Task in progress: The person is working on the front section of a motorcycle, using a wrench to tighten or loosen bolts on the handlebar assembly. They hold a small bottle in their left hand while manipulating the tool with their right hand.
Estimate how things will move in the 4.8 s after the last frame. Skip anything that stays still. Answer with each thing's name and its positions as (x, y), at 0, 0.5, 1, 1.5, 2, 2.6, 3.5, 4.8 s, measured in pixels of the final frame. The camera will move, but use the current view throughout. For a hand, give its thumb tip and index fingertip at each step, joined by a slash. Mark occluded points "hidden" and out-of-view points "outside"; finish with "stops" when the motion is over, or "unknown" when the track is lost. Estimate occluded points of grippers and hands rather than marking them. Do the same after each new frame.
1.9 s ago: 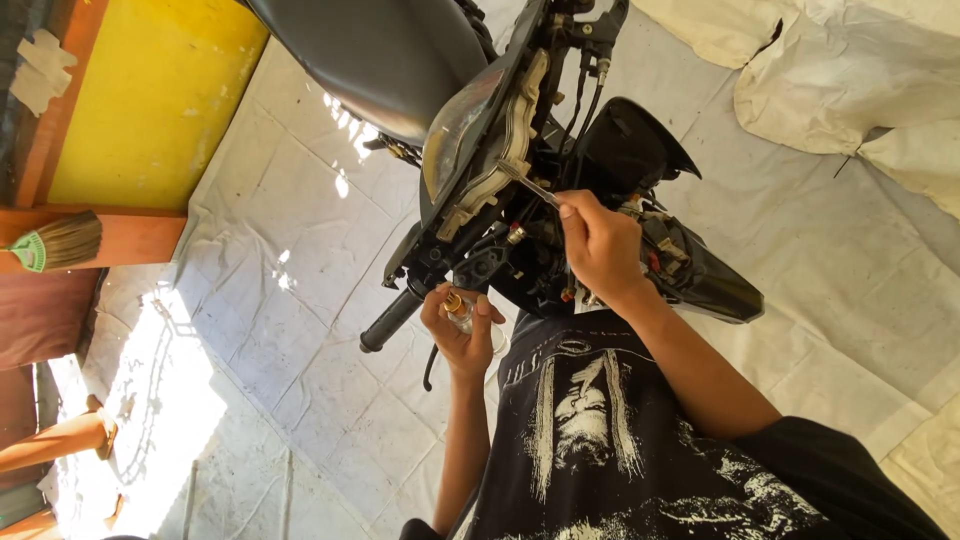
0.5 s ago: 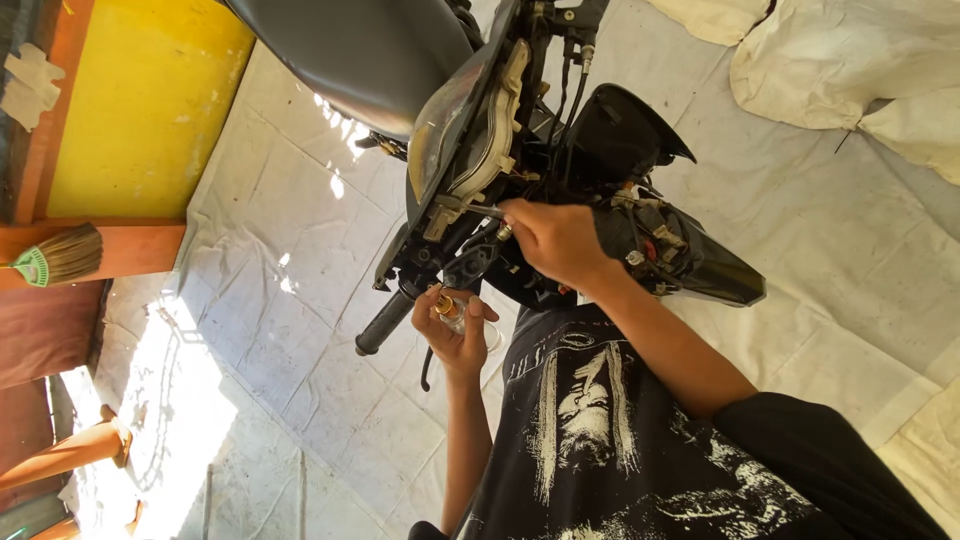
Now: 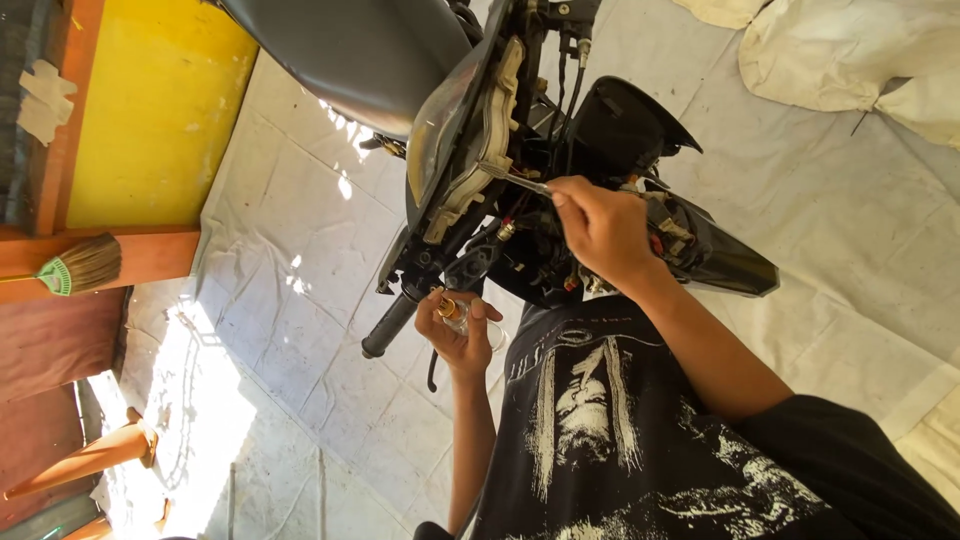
small clear spray bottle with gold cap: (454, 316) (455, 313) (456, 316) (457, 319) (463, 285) (466, 293) (457, 282) (471, 294)
gray toothbrush: (531, 185) (511, 210) (514, 180) (513, 177) (504, 197) (519, 186) (500, 187) (517, 167)
left hand: (478, 305)/(437, 292) (479, 304)/(444, 288) (481, 306)/(444, 292) (481, 306)/(447, 294) (489, 264)/(462, 240) (483, 255)/(450, 237) (480, 259)/(451, 240) (495, 263)/(465, 238)
right hand: (556, 189)/(544, 194) (546, 211)/(542, 219) (530, 170)/(538, 170) (529, 160)/(543, 159) (515, 190)/(528, 191) (529, 176)/(545, 176) (509, 171)/(515, 171) (531, 152)/(532, 151)

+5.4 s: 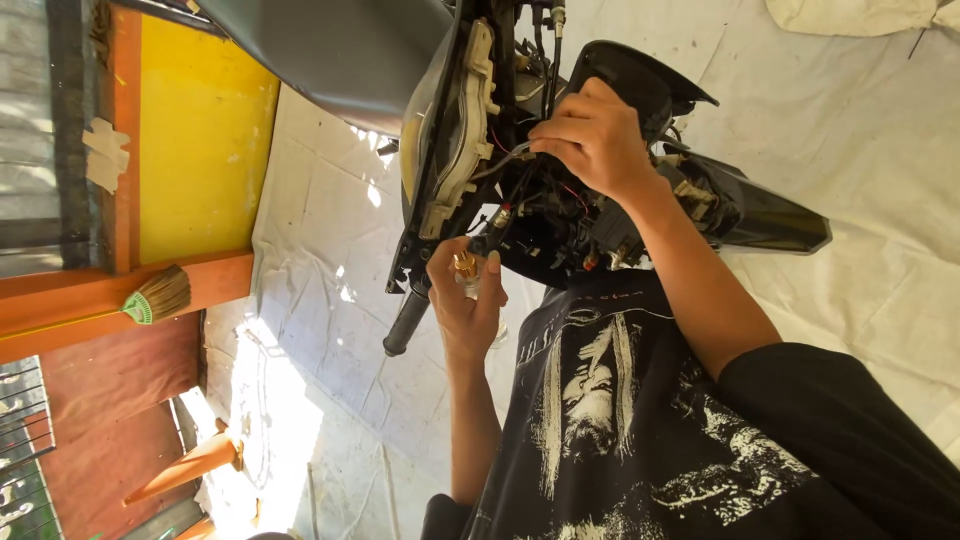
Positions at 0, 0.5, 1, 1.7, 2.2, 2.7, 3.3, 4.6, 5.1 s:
small clear spray bottle with gold cap: (471, 280) (496, 288) (492, 282) (480, 279) (465, 283) (457, 284) hidden (479, 290) (478, 276)
gray toothbrush: (518, 152) (493, 175) (508, 147) (496, 162) (518, 137) (503, 149) (481, 176) (490, 165) (498, 159)
left hand: (496, 260)/(464, 242) (498, 273)/(460, 272) (491, 260)/(454, 252) (490, 255)/(452, 240) (478, 256)/(448, 240) (481, 270)/(447, 244) (464, 290)/(449, 267) (464, 251)/(425, 248) (470, 231)/(424, 223)
right hand: (524, 143)/(531, 137) (498, 165)/(501, 160) (515, 128)/(520, 126) (491, 144)/(503, 153) (514, 124)/(519, 131) (501, 142)/(514, 126) (483, 175)/(500, 160) (489, 149)/(503, 133) (499, 134)/(511, 121)

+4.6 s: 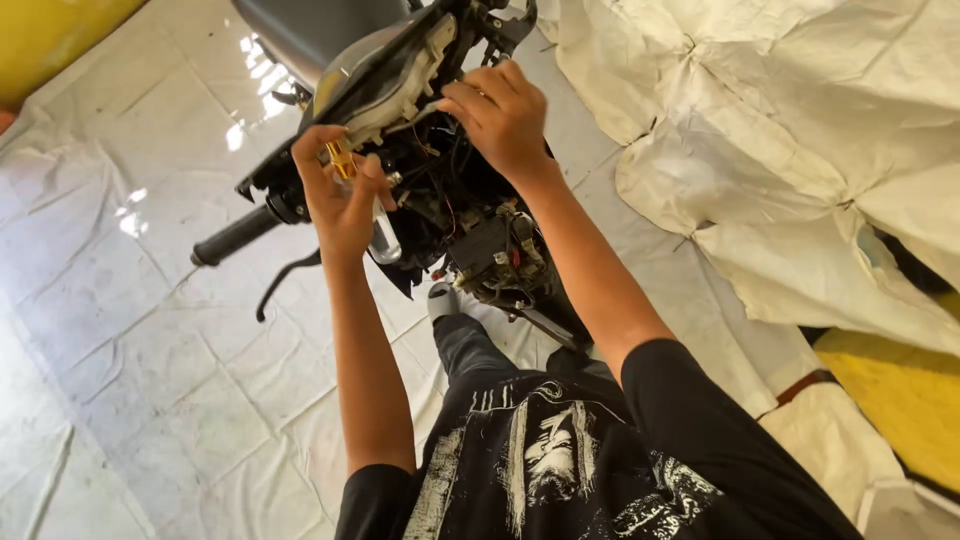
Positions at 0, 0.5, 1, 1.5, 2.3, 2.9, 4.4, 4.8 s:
small clear spray bottle with gold cap: (366, 201) (367, 194) (358, 181) (424, 205) (532, 190) (534, 179) (536, 228) (548, 225)
gray toothbrush: (427, 110) (438, 107) (416, 109) (473, 28) (454, 41) (467, 43) (468, 50) (473, 32)
left hand: (372, 159)/(338, 134) (382, 151)/(344, 118) (372, 139)/(342, 113) (417, 170)/(371, 165) (518, 163)/(464, 167) (529, 146)/(494, 142) (525, 199)/(484, 204) (536, 196)/(494, 199)
right hand: (435, 94)/(450, 92) (450, 86)/(463, 85) (422, 97)/(435, 92) (486, 18)/(487, 13) (445, 29)/(456, 20) (463, 27)/(468, 21) (474, 26)/(480, 25) (478, 5)/(486, 11)

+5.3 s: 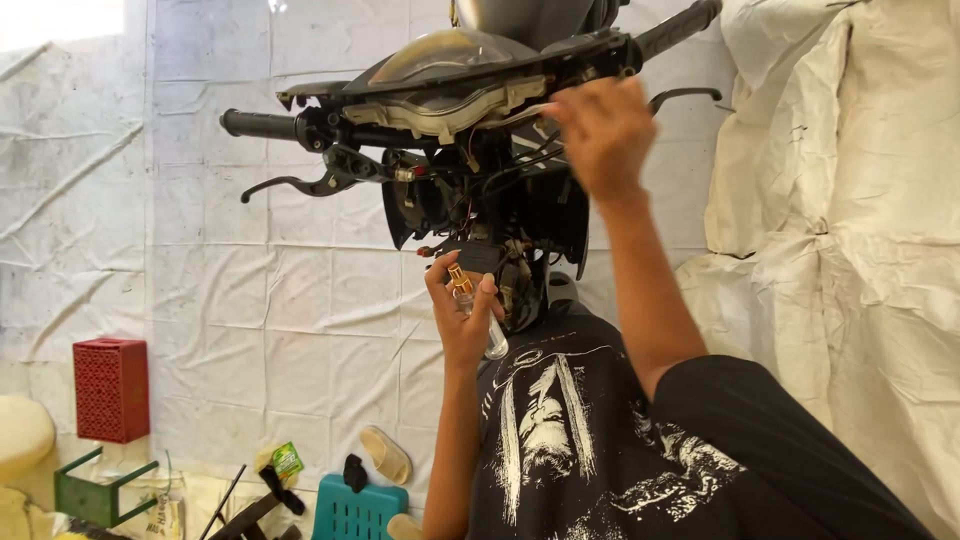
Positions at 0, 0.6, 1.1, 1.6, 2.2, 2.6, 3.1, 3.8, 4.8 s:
small clear spray bottle with gold cap: (475, 310) (495, 207) (499, 199) (502, 195) (523, 207) (510, 260) (495, 274) (469, 374) (595, 329)
gray toothbrush: (530, 111) (548, 113) (563, 108) (549, 112) (562, 101) (560, 101) (532, 111) (550, 114) (658, 204)
left hand: (490, 282)/(456, 255) (518, 175)/(491, 154) (523, 165)/(496, 142) (527, 164)/(500, 141) (551, 185)/(529, 159) (534, 232)/(504, 210) (514, 248)/(487, 231) (480, 344)/(454, 329) (605, 304)/(557, 271)
right hand: (548, 94)/(561, 94) (569, 103)/(574, 105) (576, 93)/(588, 94) (564, 95)/(577, 97) (574, 83)/(590, 85) (575, 88)/(589, 87) (541, 106)/(562, 105) (563, 107)/(578, 116) (675, 212)/(659, 234)

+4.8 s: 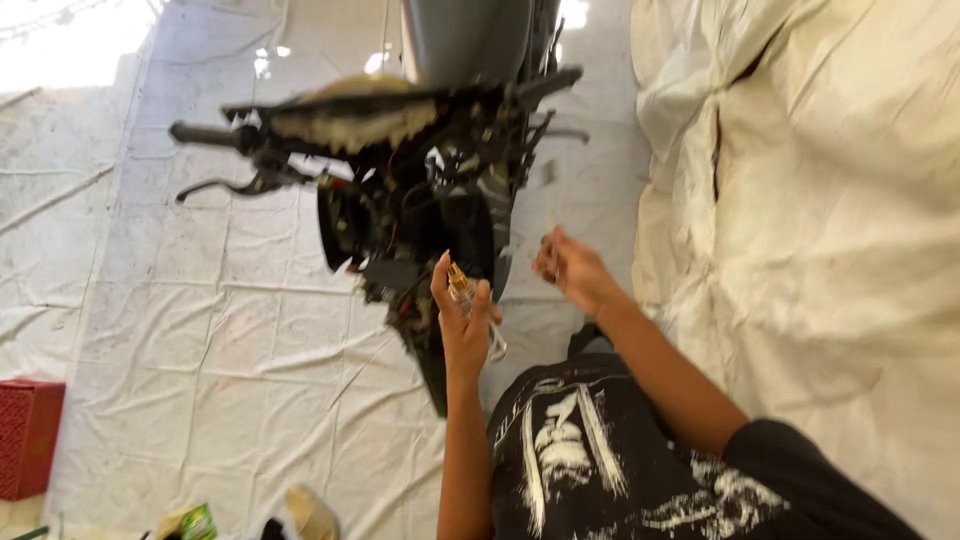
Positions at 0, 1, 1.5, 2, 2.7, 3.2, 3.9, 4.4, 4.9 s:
small clear spray bottle with gold cap: (474, 309) (468, 187) (478, 190) (427, 206) (422, 211) (414, 200) (438, 198) (450, 200) (452, 197)
gray toothbrush: (546, 218) (560, 167) (510, 160) (479, 133) (465, 136) (430, 153) (490, 128) (496, 129) (506, 148)
left hand: (482, 286)/(444, 256) (479, 171)/(463, 152) (496, 182)/(483, 157) (448, 196)/(429, 172) (448, 201)/(419, 172) (440, 190)/(415, 160) (463, 191)/(441, 158) (474, 193)/(459, 163) (474, 190)/(464, 172)
right hand: (560, 225)/(548, 244) (569, 173)/(557, 178) (515, 176)/(509, 172) (494, 149)/(489, 144) (478, 146)/(474, 144) (450, 162)/(448, 166) (499, 136)/(490, 133) (506, 145)/(505, 145) (516, 162)/(519, 165)

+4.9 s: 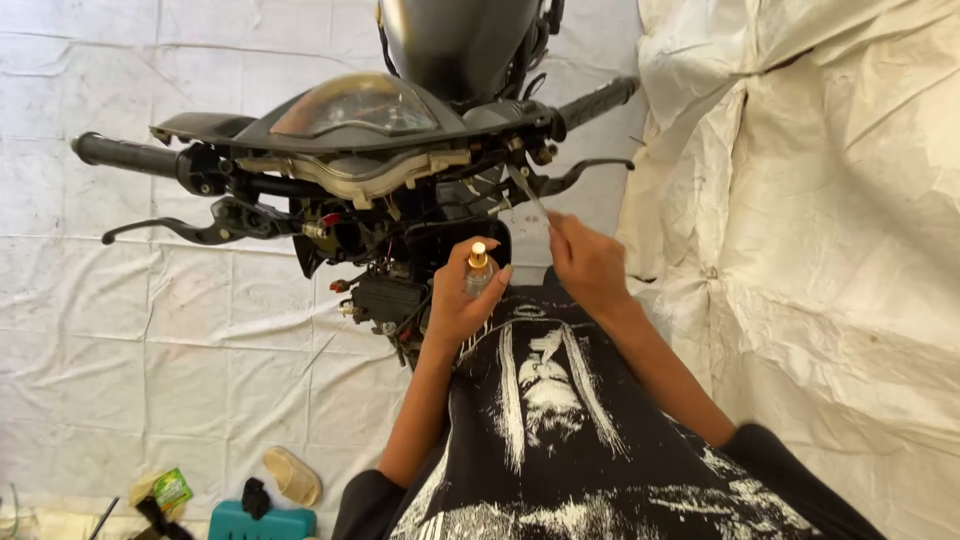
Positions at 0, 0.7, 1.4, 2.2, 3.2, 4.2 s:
small clear spray bottle with gold cap: (478, 276) (478, 290) (478, 274) (486, 262) (503, 273) (491, 273)
gray toothbrush: (537, 204) (550, 199) (541, 234) (532, 218) (529, 228) (577, 206)
left hand: (505, 268)/(493, 246) (505, 285)/(493, 261) (506, 266)/(493, 240) (507, 252)/(491, 225) (526, 270)/(517, 241) (517, 273)/(501, 237)
right hand: (551, 226)/(551, 224) (569, 219)/(570, 213) (553, 246)/(551, 253) (547, 231)/(539, 231) (549, 243)/(540, 246) (586, 226)/(583, 223)

